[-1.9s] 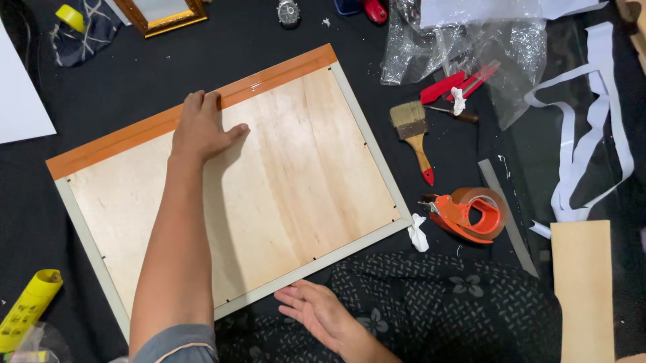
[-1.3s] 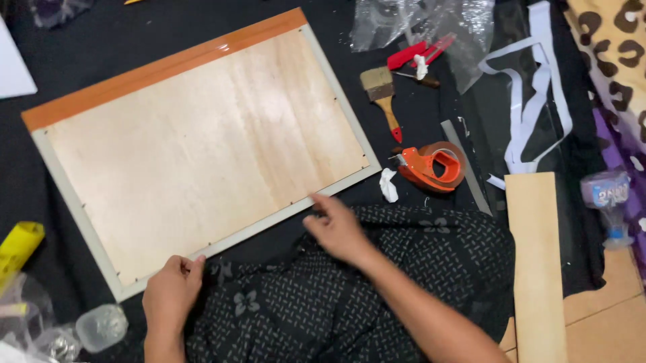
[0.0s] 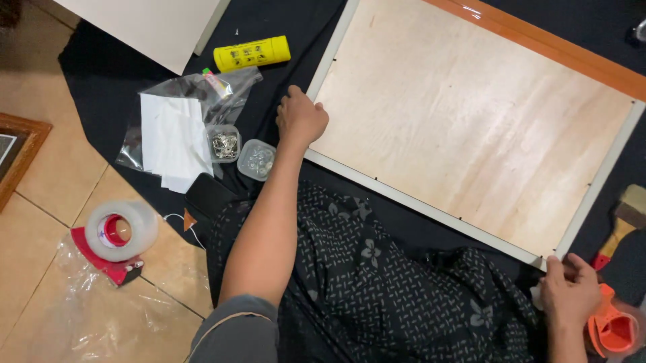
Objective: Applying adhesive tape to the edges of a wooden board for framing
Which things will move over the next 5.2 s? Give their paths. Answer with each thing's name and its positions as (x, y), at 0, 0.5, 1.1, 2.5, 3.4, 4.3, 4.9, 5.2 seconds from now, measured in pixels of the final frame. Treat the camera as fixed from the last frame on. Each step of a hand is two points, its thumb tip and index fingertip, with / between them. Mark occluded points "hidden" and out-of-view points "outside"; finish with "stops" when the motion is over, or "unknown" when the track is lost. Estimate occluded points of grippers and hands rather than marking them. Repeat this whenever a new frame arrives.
white-framed wooden board: (474, 123) (420, 130) stops
orange tape dispenser with brown tape: (614, 328) (609, 294) (630, 300) (462, 231) (368, 183) (362, 169) stops
left hand: (318, 107)/(300, 99) (401, 199)/(374, 145) (409, 215)/(393, 180) (420, 192)/(423, 191) (294, 143)/(293, 138) (289, 141)/(286, 125) stops
right hand: (555, 259)/(568, 261) (588, 290)/(603, 294) (601, 277)/(612, 264) (443, 253)/(467, 221) (369, 205)/(369, 162) (370, 191)/(369, 151) (365, 192)/(367, 152) (364, 192)/(366, 151)

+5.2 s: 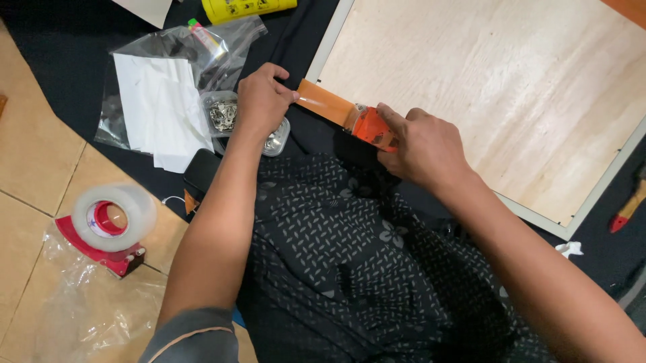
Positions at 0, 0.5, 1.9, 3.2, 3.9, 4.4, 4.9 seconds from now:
left hand: (292, 97)/(285, 80) (292, 97)/(285, 82) (298, 100)/(288, 85) (297, 101)/(287, 86) (297, 101)/(284, 85) (299, 100)/(279, 84) (330, 168)/(313, 92)

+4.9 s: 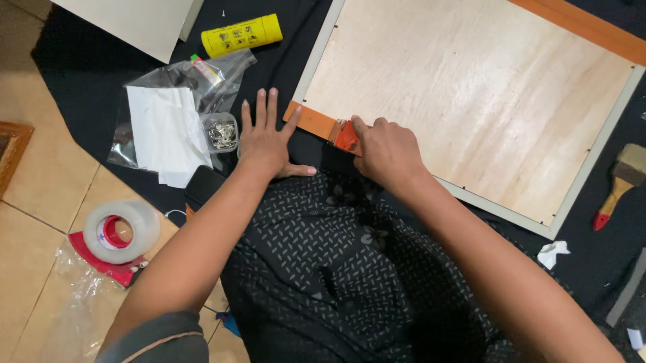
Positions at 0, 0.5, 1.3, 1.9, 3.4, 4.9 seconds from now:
orange tape dispenser with brown tape: (352, 138) (352, 140) (351, 140) (350, 139) (342, 140) (532, 222)
left hand: (316, 174)/(297, 107) (316, 167)/(288, 105) (315, 157)/(282, 110) (321, 155)/(286, 108) (336, 191)/(324, 117) (325, 200)/(321, 117)
right hand: (360, 158)/(360, 122) (361, 160)/(360, 123) (357, 159)/(359, 122) (357, 158)/(359, 121) (349, 158)/(349, 118) (554, 247)/(527, 212)

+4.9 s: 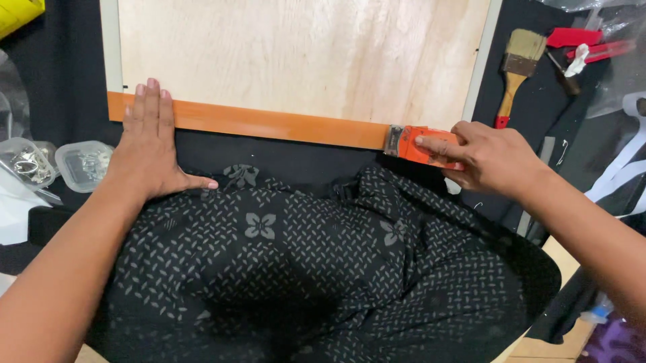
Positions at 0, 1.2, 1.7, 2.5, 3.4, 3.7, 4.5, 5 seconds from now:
orange tape dispenser with brown tape: (426, 146) (420, 145) (419, 146) (423, 148) (432, 148) (459, 169) stops
left hand: (212, 187)/(161, 90) (209, 184)/(163, 87) (208, 184)/(162, 87) (327, 169)/(284, 107) (220, 145)/(163, 107) (172, 106)/(76, 105) (125, 60)/(65, 48) (291, 140)/(247, 87)
right hand: (450, 166)/(419, 138) (443, 164)/(410, 138) (439, 164)/(410, 138) (430, 164)/(409, 138) (423, 164)/(410, 130) (557, 107)/(516, 83) (548, 102)/(477, 119) (519, 96)/(454, 121)

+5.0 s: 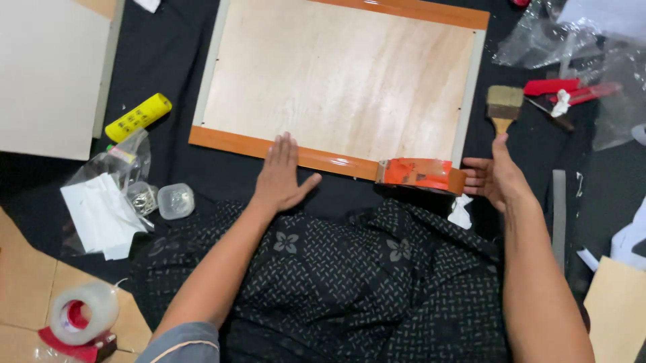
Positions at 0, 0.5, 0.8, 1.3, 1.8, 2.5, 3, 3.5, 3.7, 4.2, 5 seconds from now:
left hand: (317, 174)/(290, 140) (375, 202)/(358, 159) (371, 203)/(357, 157) (372, 198)/(357, 150) (372, 199)/(356, 149) (252, 134)/(223, 113) (240, 120)/(211, 99) (201, 128)/(199, 119) (202, 130)/(197, 122) (274, 153)/(244, 110) (381, 190)/(366, 144)
right hand: (508, 134)/(464, 164) (490, 132)/(449, 153) (456, 146)/(451, 144) (445, 152)/(450, 135) (471, 176)/(479, 190) (343, 257)/(355, 232) (348, 249)/(356, 234) (349, 250)/(355, 236) (347, 250)/(353, 236) (343, 247)/(354, 235) (337, 255)/(360, 255)

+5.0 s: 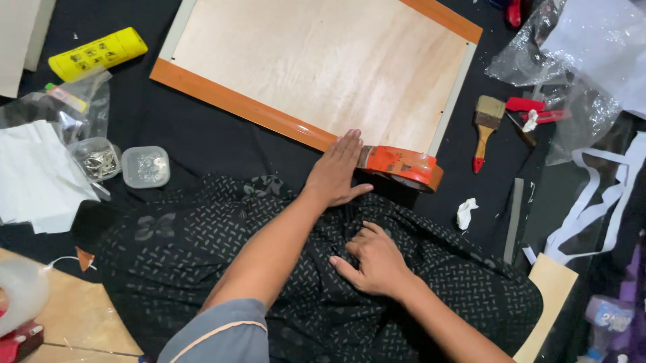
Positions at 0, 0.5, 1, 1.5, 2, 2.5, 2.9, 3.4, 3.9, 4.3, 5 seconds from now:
orange tape dispenser with brown tape: (402, 166) (386, 160) (388, 165) (446, 183) (467, 196) (464, 196) stops
right hand: (335, 259)/(354, 257) (386, 182)/(379, 155) (396, 182)/(384, 159) (464, 202)/(444, 178) (489, 211)/(465, 189) (480, 214)/(463, 192) (478, 214)/(460, 190) (478, 211)/(460, 190) (477, 213)/(458, 190) (477, 212)/(458, 189) (472, 211)/(454, 189)

